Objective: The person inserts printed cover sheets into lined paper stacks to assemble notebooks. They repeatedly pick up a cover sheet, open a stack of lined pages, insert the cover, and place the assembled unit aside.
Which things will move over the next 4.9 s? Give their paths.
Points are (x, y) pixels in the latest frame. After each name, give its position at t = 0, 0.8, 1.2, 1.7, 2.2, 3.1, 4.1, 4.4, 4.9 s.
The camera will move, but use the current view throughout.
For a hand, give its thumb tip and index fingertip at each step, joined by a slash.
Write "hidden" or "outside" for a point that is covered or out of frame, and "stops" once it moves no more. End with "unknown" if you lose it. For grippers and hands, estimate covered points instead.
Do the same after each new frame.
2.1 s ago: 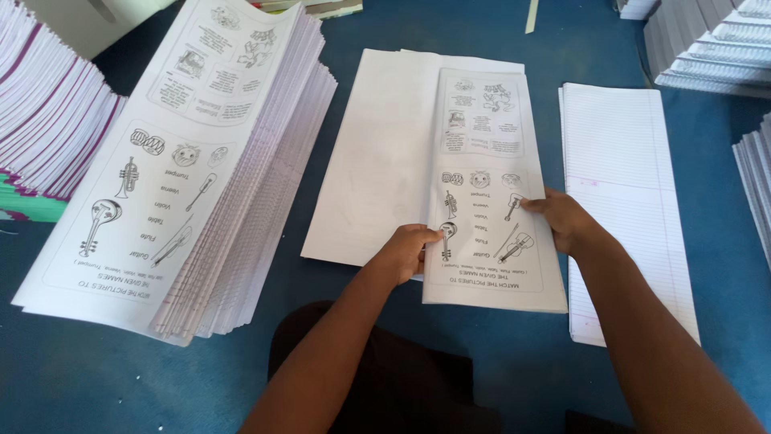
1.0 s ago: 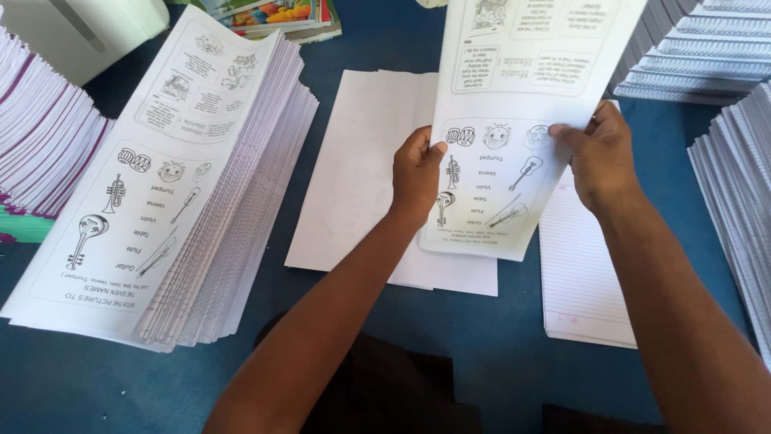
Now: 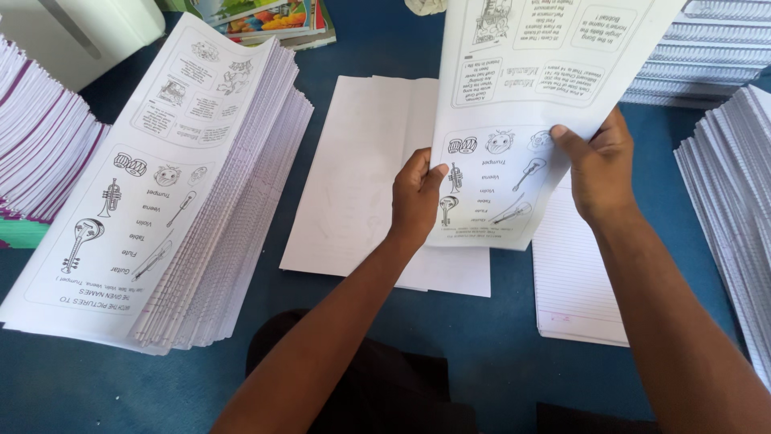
folded notebook section with printed cover: (530, 108) (535, 111) (535, 112) (512, 93) (390, 85) (163, 155) (178, 158) (183, 153) (170, 157)
left hand: (443, 167)/(448, 157) (453, 179)/(458, 170) (452, 188)/(455, 184) (426, 155)/(427, 157) (292, 130)/(297, 124) (72, 184)/(73, 180) (102, 200)/(80, 190) (123, 193)/(78, 155) (319, 177)/(314, 146)
right hand: (555, 130)/(566, 100) (552, 131)/(563, 104) (559, 129)/(564, 105) (548, 113)/(550, 95) (414, 101)/(411, 92) (172, 208)/(202, 159) (197, 225)/(208, 173) (213, 219)/(234, 169) (375, 217)/(390, 179)

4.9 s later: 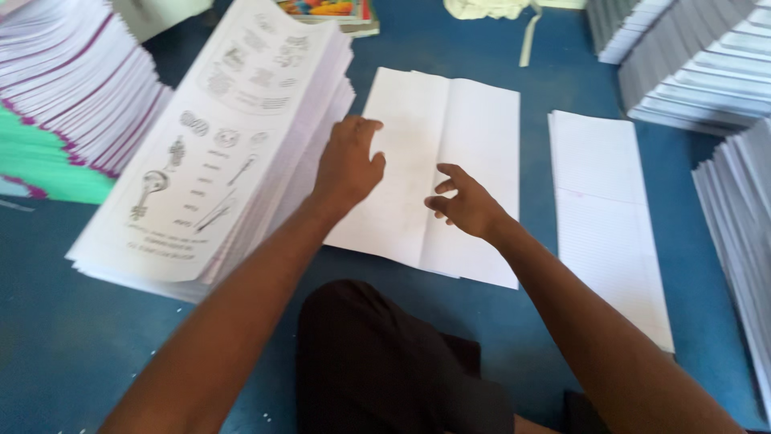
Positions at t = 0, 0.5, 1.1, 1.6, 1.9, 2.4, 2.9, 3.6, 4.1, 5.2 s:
folded set of lined sheets: (606, 215) (606, 215) (606, 215) (618, 211) (620, 210) (608, 211) (610, 206) (619, 196) stops
left hand: (378, 157)/(377, 126) (487, 226)/(484, 199) (491, 263)/(490, 239) (492, 264)/(490, 240) (493, 265)/(491, 242) (493, 264)/(493, 242) (500, 258)/(505, 241) (561, 261)/(561, 261) (568, 251)/(566, 250) (569, 255)/(569, 253)
right hand: (428, 199)/(441, 166) (542, 251)/(554, 220) (570, 288)/(592, 273) (594, 280)/(594, 280) (592, 279)/(594, 281) (653, 305)/(675, 314) (657, 286)/(663, 288) (657, 269)/(649, 277) (667, 296)/(685, 276) (661, 302)/(684, 279)

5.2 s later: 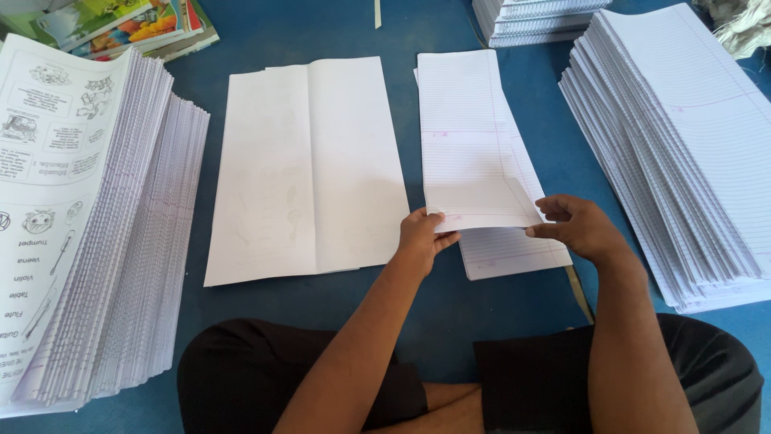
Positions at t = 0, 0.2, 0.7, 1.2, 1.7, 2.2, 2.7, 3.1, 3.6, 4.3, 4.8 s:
left hand: (441, 214)/(445, 211) (441, 212)/(445, 210) (428, 209)/(445, 216) (451, 207)/(450, 221) (468, 209)/(460, 220) (452, 222)/(456, 220) (449, 214)/(455, 215) (449, 214)/(456, 213) (439, 204)/(451, 211) (452, 204)/(454, 210) (464, 204)/(458, 215)
right hand: (525, 235)/(545, 203) (525, 236)/(544, 205) (531, 213)/(538, 198) (522, 221)/(530, 200) (470, 242)/(477, 210) (547, 244)/(543, 213) (543, 234)/(543, 209) (543, 224)/(547, 206) (544, 209)/(546, 198) (540, 210)/(541, 195) (473, 226)/(484, 205)

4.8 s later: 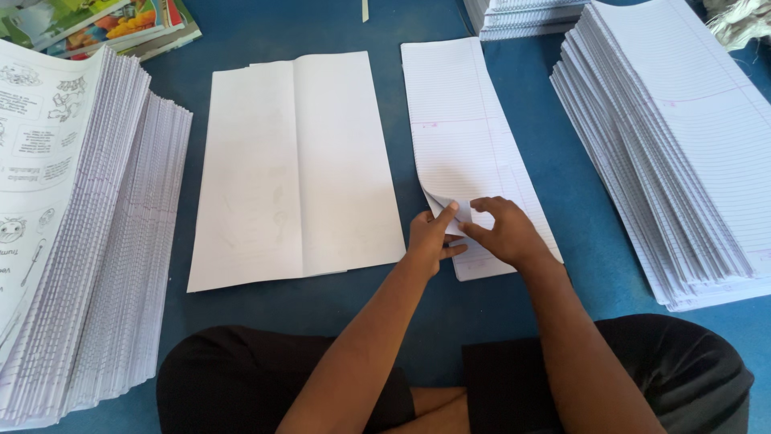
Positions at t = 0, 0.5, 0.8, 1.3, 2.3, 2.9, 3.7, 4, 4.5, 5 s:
folded set of lined sheets: (459, 135) (460, 137) (473, 143) (488, 148) (487, 152) (480, 152) (483, 155) stops
left hand: (456, 203)/(449, 214) (445, 211)/(449, 215) (432, 207)/(440, 205) (424, 217)/(432, 218) (414, 231)/(417, 227) (420, 235)/(415, 233) (416, 246)/(408, 239) (413, 245)/(409, 236) (413, 238)/(409, 236) (407, 233)/(406, 234)
right hand: (464, 226)/(475, 204) (485, 202)/(489, 208) (549, 180)/(546, 183) (600, 206)/(592, 208) (590, 249)/(577, 252) (588, 238)/(604, 250) (514, 237)/(532, 220) (517, 237)/(538, 219) (436, 284)/(438, 253) (441, 260)/(443, 258)

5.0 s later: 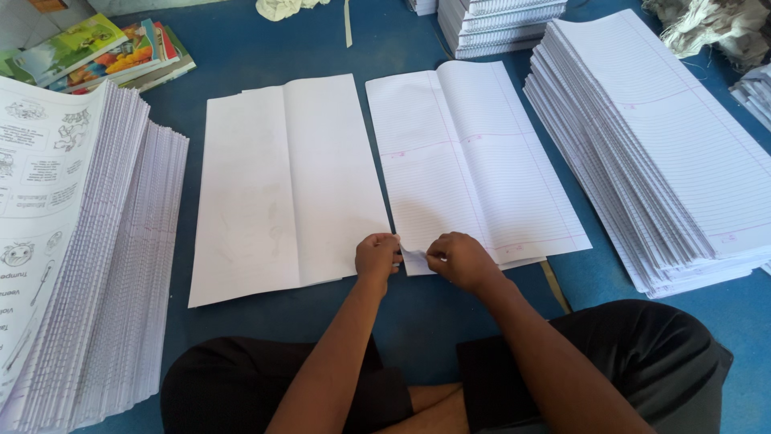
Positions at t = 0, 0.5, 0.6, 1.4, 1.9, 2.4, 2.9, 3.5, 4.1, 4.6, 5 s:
folded set of lined sheets: (465, 162) (467, 160) (469, 161) (473, 160) (474, 158) (471, 159) (471, 162) (457, 168) (438, 168) stops
bundle of lined pages: (664, 121) (664, 121) (664, 121) (664, 121) (671, 119) (668, 121) (647, 108) (538, 135) (513, 149) stops
left hand: (397, 237)/(396, 239) (402, 217)/(404, 239) (411, 223)/(409, 237) (412, 234)/(408, 247) (411, 235)/(409, 249) (408, 236)/(406, 252) (402, 240)/(403, 249) (402, 240)/(399, 252) stops
right hand: (430, 260)/(432, 259) (432, 245)/(439, 249) (434, 245)/(440, 248) (615, 175)/(684, 138) (613, 175)/(667, 157) (627, 168)/(646, 167) (629, 124)/(637, 125) (561, 118)/(569, 89) (537, 149)/(542, 135) (541, 149)/(549, 136) (541, 148)/(550, 135)

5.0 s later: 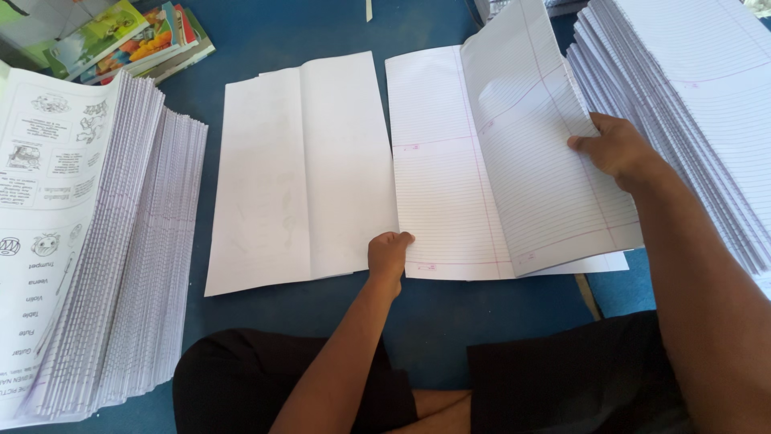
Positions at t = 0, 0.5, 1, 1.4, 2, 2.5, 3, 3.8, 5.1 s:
folded set of lined sheets: (452, 163) (452, 161) (454, 157) (443, 158) (433, 158) stops
bundle of lined pages: (540, 140) (539, 146) (540, 147) (544, 147) (541, 151) (525, 150) (520, 151) (508, 153) (475, 154)
left hand: (412, 236)/(410, 248) (415, 229)/(414, 243) (422, 220)/(419, 236) (487, 195)/(484, 210) (555, 207)/(547, 225) (568, 223)/(567, 224) (466, 215)/(466, 218) (466, 217)/(468, 219) (345, 224)/(349, 226)
right hand: (573, 141)/(585, 126) (576, 149)/(592, 132) (579, 153)/(595, 138) (573, 154)/(586, 140) (560, 130)/(572, 145) (553, 170)/(566, 167) (552, 167)/(561, 166) (534, 171)/(551, 175) (504, 173)/(512, 158)

